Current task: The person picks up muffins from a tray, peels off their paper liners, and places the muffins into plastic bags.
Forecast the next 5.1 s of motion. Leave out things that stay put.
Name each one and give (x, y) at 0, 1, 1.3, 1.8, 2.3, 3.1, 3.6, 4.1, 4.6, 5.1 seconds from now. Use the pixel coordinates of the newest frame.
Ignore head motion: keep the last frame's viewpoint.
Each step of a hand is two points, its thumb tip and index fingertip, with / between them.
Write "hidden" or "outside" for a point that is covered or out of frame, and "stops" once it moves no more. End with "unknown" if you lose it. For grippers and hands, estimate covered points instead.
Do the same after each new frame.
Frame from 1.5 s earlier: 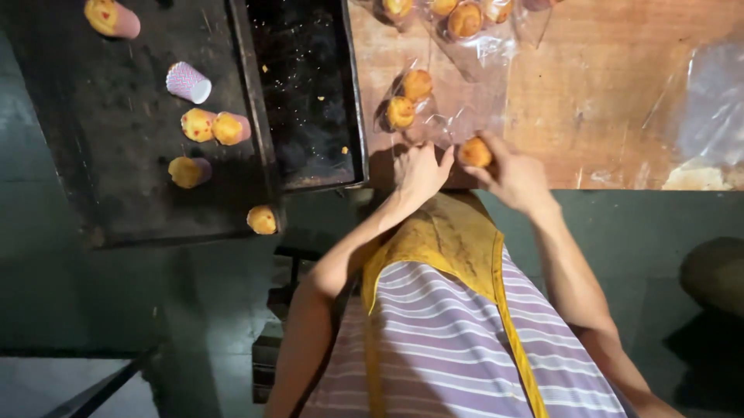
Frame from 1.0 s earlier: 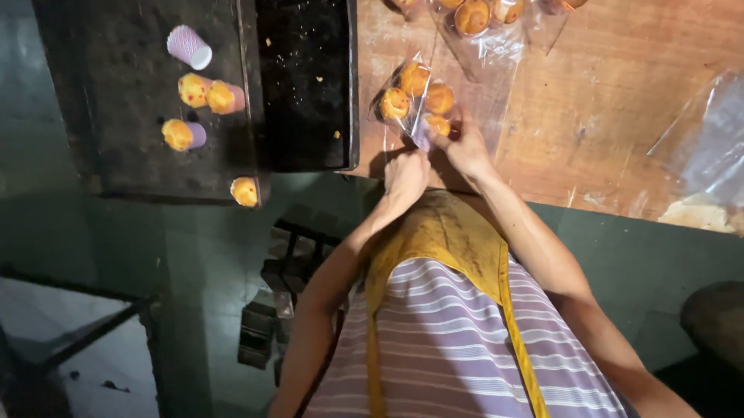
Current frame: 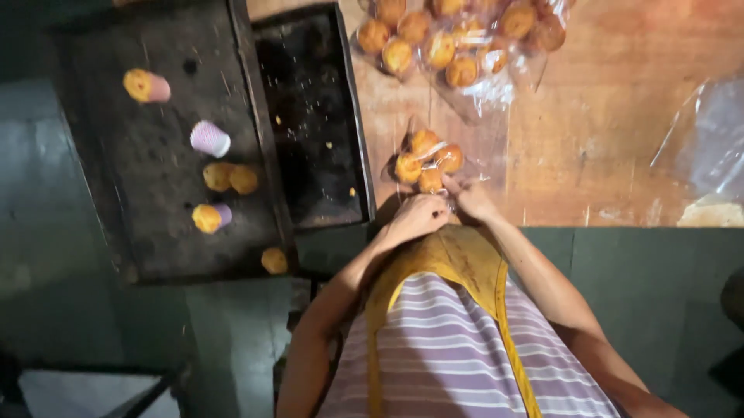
clear plastic bag of muffins: (428, 163) outside stops
clear plastic bag: hidden hidden (713, 138) (701, 154) (531, 157) (345, 169) (236, 207) (154, 308) (141, 307) (117, 303)
muffin in pink liner: (146, 86) (146, 86) (146, 86) (146, 86) (146, 86) (146, 86) (146, 86) (146, 86) (175, 120) hidden
left hand: (447, 213)/(443, 214) (424, 192)/(424, 190) (455, 198)/(454, 196) (559, 202)/(554, 180) (540, 141)/(537, 147) (329, 180)/(327, 190) (266, 213)/(249, 194) (170, 325)/(162, 323) (161, 335)/(153, 325) (142, 324)/(128, 317)
right hand: (445, 179)/(444, 192) outside/(554, 15) (700, 139)/(715, 148) (678, 156)/(674, 165) (549, 166)/(550, 169) (362, 178)/(364, 172) (264, 226)/(240, 207) (176, 188)/(170, 209) (168, 139)/(168, 136) unknown

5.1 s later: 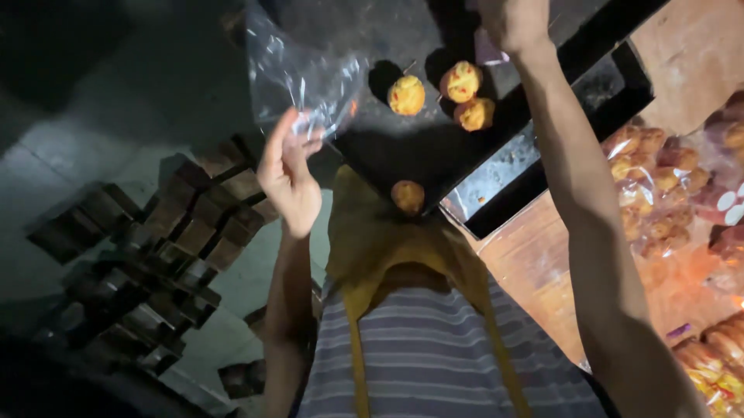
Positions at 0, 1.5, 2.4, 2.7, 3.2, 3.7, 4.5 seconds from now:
clear plastic bag: (302, 81) (322, 75) (352, 46) (343, 63) (290, 59) (296, 68) (350, 70)
muffin in purple liner: hidden (491, 46) (452, 106) (374, 136) (323, 136) (336, 141) (381, 162)
muffin in pink liner: (407, 196) (418, 127) (435, 133) stops
left hand: (297, 140)/(291, 112) (332, 134)/(313, 98) (414, 142)/(367, 75) (386, 137)/(343, 81) (335, 139)/(284, 82) (342, 142)/(294, 85) (390, 166)/(344, 90)

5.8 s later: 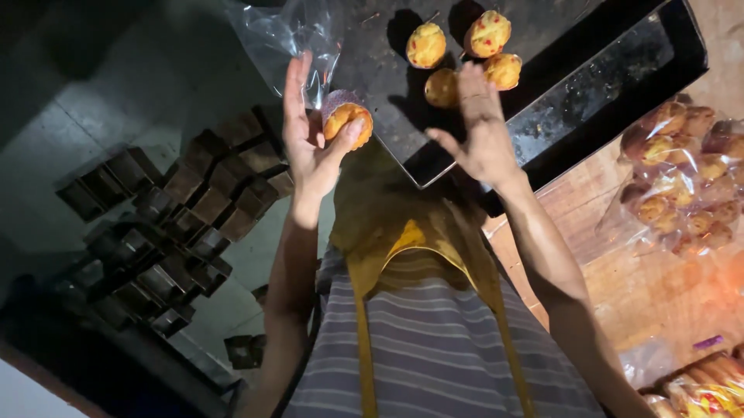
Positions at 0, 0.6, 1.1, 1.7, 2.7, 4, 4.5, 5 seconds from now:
clear plastic bag: (291, 46) (310, 31) (316, 36) (595, 113) (617, 174) (628, 189) (582, 216) (582, 216)
muffin in purple liner: (346, 122) (351, 122) (366, 144) (676, 260) (702, 245) (709, 239) hidden hidden
muffin in pink liner: (443, 88) (443, 88) (430, 138) (642, 261) (626, 232) (626, 198) (570, 211) (570, 211)
left hand: (357, 125)/(294, 61) (359, 119)/(311, 63) (374, 135)/(328, 76) (670, 230)/(674, 188) (652, 268)/(685, 269) (625, 222)/(654, 195) (545, 176)/(560, 148) (445, 159)/(441, 133)
right hand: (431, 136)/(466, 70) (418, 140)/(448, 76) (417, 145)/(433, 112) (620, 242)/(653, 217) (679, 244)/(673, 224) (664, 257)/(655, 247) (655, 148)/(650, 140) outside

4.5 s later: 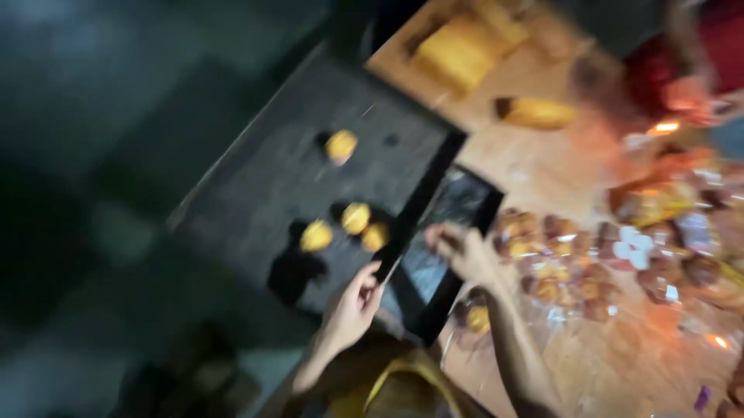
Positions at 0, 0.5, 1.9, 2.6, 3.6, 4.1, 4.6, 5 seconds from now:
muffin in pink liner: (341, 146) (341, 146) (197, 296) (164, 300) (178, 292) (186, 296) (204, 292) (221, 298)
muffin in pink liner: (374, 237) (374, 237) (374, 237) (374, 237) (301, 238) (314, 244) (316, 241) (309, 215)
left hand: (379, 291)/(376, 267) (296, 314)/(284, 295) (217, 304)/(221, 286) (200, 310)/(196, 291) (213, 307)/(206, 289) (223, 310)/(217, 294) (237, 299)/(233, 283) (248, 291)/(248, 278)
right hand: (433, 242)/(428, 239) (304, 197)/(303, 167) (316, 264)/(321, 235) (310, 279)/(320, 232) (309, 281)/(320, 241) (311, 265)/(320, 223) (312, 257)/(313, 234) (303, 225)/(310, 207)

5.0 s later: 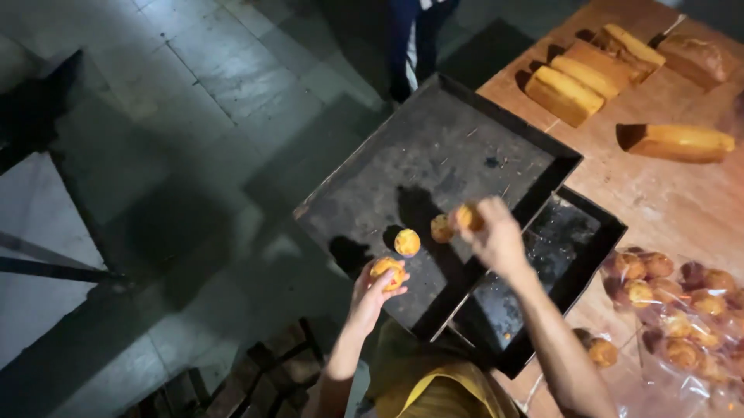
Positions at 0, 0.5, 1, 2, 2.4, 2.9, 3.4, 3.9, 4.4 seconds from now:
muffin in pink liner: (387, 274) (392, 264) (402, 263) (412, 282) (412, 285) (409, 289) (380, 272) (395, 281) (367, 267)
muffin in pink liner: (467, 218) (451, 236) (452, 259) (446, 261) (440, 264) (433, 275) (414, 252) (413, 255) (408, 256)
left hand: (388, 268)/(388, 256) (379, 258)/(406, 249) (371, 256)/(422, 243) (401, 285)/(424, 260) (410, 288)/(428, 268) (408, 291)/(421, 279) (370, 275)/(390, 250) (395, 288)/(408, 260) (343, 267)/(385, 250)
right hand: (458, 226)/(471, 211) (441, 251)/(453, 213) (437, 280)/(471, 252) (448, 292)/(450, 277) (442, 295)/(440, 280) (436, 297)/(440, 289) (445, 271)/(449, 261) (429, 279)/(429, 270) (451, 263)/(457, 258)

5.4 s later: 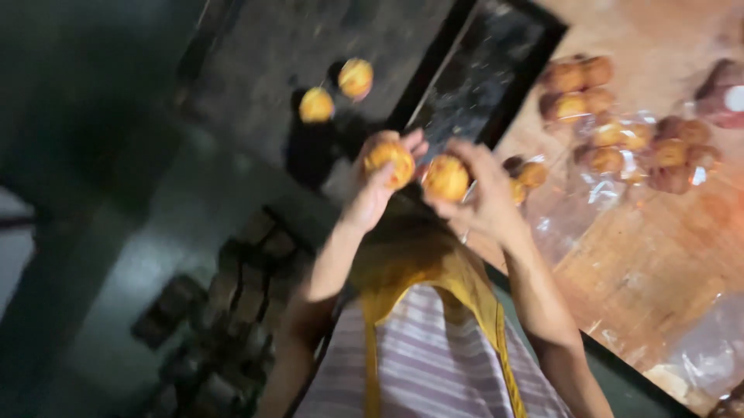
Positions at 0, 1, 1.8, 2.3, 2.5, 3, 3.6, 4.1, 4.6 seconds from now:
clear plastic bag: (532, 192) (499, 173) (494, 188) (498, 194) (508, 192) (695, 79) (706, 70) stops
muffin in purple liner: (531, 175) (531, 175) (515, 168) (515, 175) (521, 173) hidden hidden hidden hidden
muffin in pink liner: (515, 192) (515, 192) (492, 181) (492, 186) (499, 187) hidden hidden hidden hidden
muffin in pink liner: (388, 164) (520, 227) (499, 193) (500, 197) (506, 190) hidden hidden hidden hidden
muffin in pink liner: (445, 179) (523, 235) (479, 208) (478, 209) (482, 205) hidden hidden hidden hidden
clear plastic bag: hidden hidden hidden (683, 343) (683, 343) (683, 343) (679, 338) (649, 282) (509, 184)
left hand: (392, 168)/(398, 140) (494, 219)/(470, 205) (472, 231)/(464, 233) (484, 243)/(471, 243) (488, 248)/(481, 245) (490, 232)/(486, 230) (491, 242)/(485, 237) (511, 253)/(503, 248) (493, 221)/(491, 217)
right hand: (431, 199)/(452, 145) (506, 240)/(535, 217) (481, 215)/(503, 206) (505, 217)/(488, 225) (501, 202)/(489, 214) (641, 98)/(627, 98) (641, 305)/(637, 321) (621, 265)/(617, 272) (518, 187)/(508, 193)

